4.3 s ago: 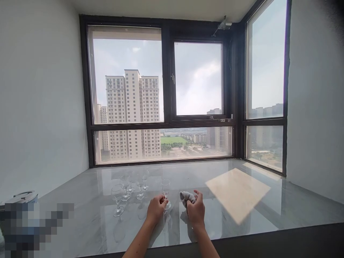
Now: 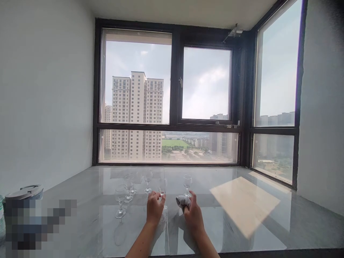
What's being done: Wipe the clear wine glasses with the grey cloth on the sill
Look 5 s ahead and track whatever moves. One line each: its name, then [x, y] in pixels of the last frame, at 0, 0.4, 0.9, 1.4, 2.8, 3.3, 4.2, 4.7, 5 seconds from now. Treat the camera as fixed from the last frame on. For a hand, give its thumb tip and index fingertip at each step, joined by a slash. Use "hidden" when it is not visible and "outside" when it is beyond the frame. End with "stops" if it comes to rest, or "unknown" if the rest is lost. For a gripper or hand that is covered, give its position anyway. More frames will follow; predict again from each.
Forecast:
grey cloth: [183, 201] [179, 203] [200, 196] [204, 195] [191, 195] [187, 198] [187, 200] [184, 201] [208, 200]
clear wine glass: [162, 189] [167, 193] [170, 199] [188, 193] [189, 188] stops
clear wine glass: [120, 201] [120, 201] [120, 201] [120, 201] [123, 195] [169, 193] [172, 201] [175, 204] [173, 196]
left hand: [164, 194]/[164, 200] [172, 196]/[170, 205] [175, 203]/[175, 203] [187, 204]/[189, 199] [125, 201]/[121, 198] [170, 203]/[170, 193] [162, 206]/[167, 198] [166, 208]/[172, 200] [172, 205]/[175, 208]
right hand: [188, 206]/[188, 191] [184, 208]/[183, 193] [202, 200]/[209, 192] [206, 199]/[212, 194] [195, 198]/[199, 190] [192, 202]/[194, 191] [192, 204]/[193, 192] [188, 206]/[188, 192] [209, 203]/[213, 195]

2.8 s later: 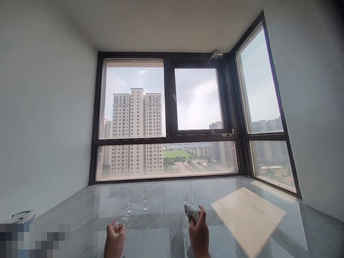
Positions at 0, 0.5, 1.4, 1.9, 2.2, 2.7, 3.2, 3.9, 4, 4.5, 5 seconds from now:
grey cloth: [191, 212] [187, 216] [186, 219] [183, 221] [209, 218] [205, 220] [209, 218] [211, 217] [210, 217] [210, 218] [211, 220]
clear wine glass: [119, 217] [168, 212] [171, 221] [174, 224] [172, 215] [176, 226] [192, 222] [192, 218] stops
clear wine glass: [124, 209] [124, 209] [124, 209] [124, 209] [124, 209] [124, 209] [124, 209] [124, 209] [124, 209] [124, 209] [148, 215]
left hand: [121, 224]/[117, 221] [169, 223]/[169, 212] [160, 228]/[166, 217] [165, 230]/[171, 219] [170, 226]/[174, 229] [179, 229]/[178, 239] [194, 228]/[193, 220] [194, 226]/[192, 224] [194, 226]/[192, 224] [148, 213]/[147, 210] unknown
right hand: [194, 216]/[198, 206] [192, 221]/[193, 208] [191, 223]/[192, 209] [188, 226]/[187, 210] [210, 221]/[214, 211] [212, 224]/[213, 208] [216, 222]/[220, 209] [216, 222]/[219, 210] [216, 222]/[219, 210] [215, 221]/[220, 211] [213, 219]/[220, 212]

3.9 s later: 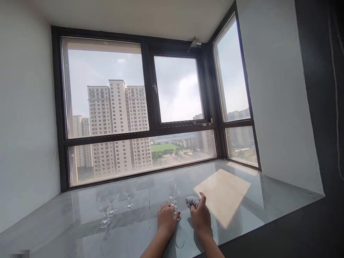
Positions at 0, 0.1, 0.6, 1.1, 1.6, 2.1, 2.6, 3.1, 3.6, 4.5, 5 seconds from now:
grey cloth: [192, 201] [191, 201] [191, 202] [193, 204] [192, 204] [191, 205] [175, 218] [182, 223] [190, 215] [194, 214] [194, 213]
clear wine glass: [104, 211] [104, 211] [104, 211] [131, 212] [159, 212] [162, 214] [166, 221] [165, 217] [160, 213] [152, 195] [161, 192]
left hand: [177, 213]/[175, 211] [177, 213]/[175, 211] [129, 210]/[129, 207] unknown
right hand: [196, 205]/[199, 193] [196, 204]/[199, 193] [195, 203]/[200, 194] [194, 202]/[200, 194] [195, 203]/[201, 194] [193, 208]/[196, 197] [181, 222]/[178, 202] [185, 228]/[185, 210] [193, 217]/[195, 204] [198, 217]/[197, 206] [198, 218]/[197, 206]

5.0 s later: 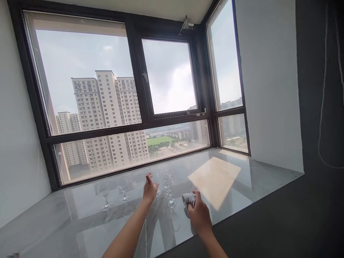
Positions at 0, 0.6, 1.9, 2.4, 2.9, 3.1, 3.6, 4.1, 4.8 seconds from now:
grey cloth: [189, 200] [188, 200] [189, 201] [189, 200] [185, 202] [177, 211] [175, 201] [173, 204] [194, 191]
clear wine glass: [123, 189] [129, 192] [145, 215] [150, 212] [164, 213] [163, 211] [168, 219] [160, 208] [148, 202]
left hand: [156, 183]/[151, 174] [138, 187]/[135, 178] [148, 203]/[142, 196] [156, 213]/[154, 211] [158, 221]/[163, 209] [157, 219]/[161, 208] [157, 224]/[164, 214] [159, 217]/[160, 218] [153, 209]/[155, 214]
right hand: [193, 204]/[192, 193] [193, 203]/[192, 194] [193, 202]/[192, 194] [193, 202]/[192, 194] [189, 205]/[189, 194] [179, 214]/[182, 200] [180, 205]/[176, 185] [176, 203]/[180, 186] [196, 190]/[201, 183]

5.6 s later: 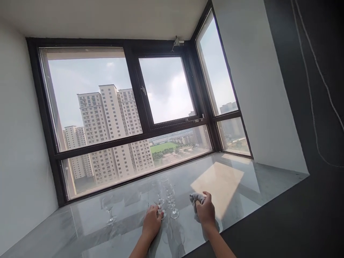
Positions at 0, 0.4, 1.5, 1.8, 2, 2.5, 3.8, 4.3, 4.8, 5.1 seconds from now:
grey cloth: [197, 200] [197, 201] [198, 201] [197, 201] [197, 201] [197, 199] [183, 207] [197, 211] [198, 205] [199, 206]
clear wine glass: [110, 211] [110, 211] [115, 207] [117, 206] [139, 204] hidden [176, 218] [167, 213] [163, 213] [162, 213]
right hand: [200, 199]/[202, 192] [199, 199]/[202, 192] [200, 200]/[203, 193] [200, 200]/[202, 192] [200, 200]/[202, 192] [200, 199]/[203, 193] [189, 211]/[186, 197] [204, 212]/[202, 201] [202, 205]/[203, 198] [203, 206]/[202, 198]

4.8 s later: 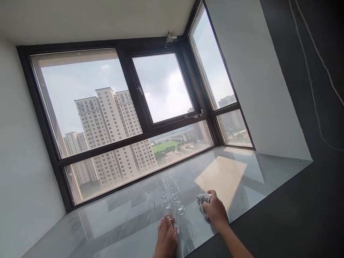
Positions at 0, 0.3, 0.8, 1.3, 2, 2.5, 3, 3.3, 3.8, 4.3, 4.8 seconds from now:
clear wine glass: [179, 201] [179, 201] [179, 201] [179, 201] [179, 201] [179, 201] [179, 201] [179, 201] [179, 201] [178, 203] [151, 235]
clear wine glass: [167, 200] [167, 200] [167, 200] [167, 200] [161, 206] [107, 240] [107, 232] [107, 232] [100, 231] stops
clear wine glass: [169, 211] [168, 212] [107, 214] [107, 220] stops
left hand: [173, 229]/[173, 218] [171, 227]/[169, 218] [114, 222]/[113, 223] [126, 229]/[123, 229] [169, 226]/[168, 215] [118, 257]/[119, 249] [111, 249]/[112, 245] [111, 246]/[111, 243] [125, 240]/[129, 241] [190, 223]/[186, 211] outside/[161, 254]

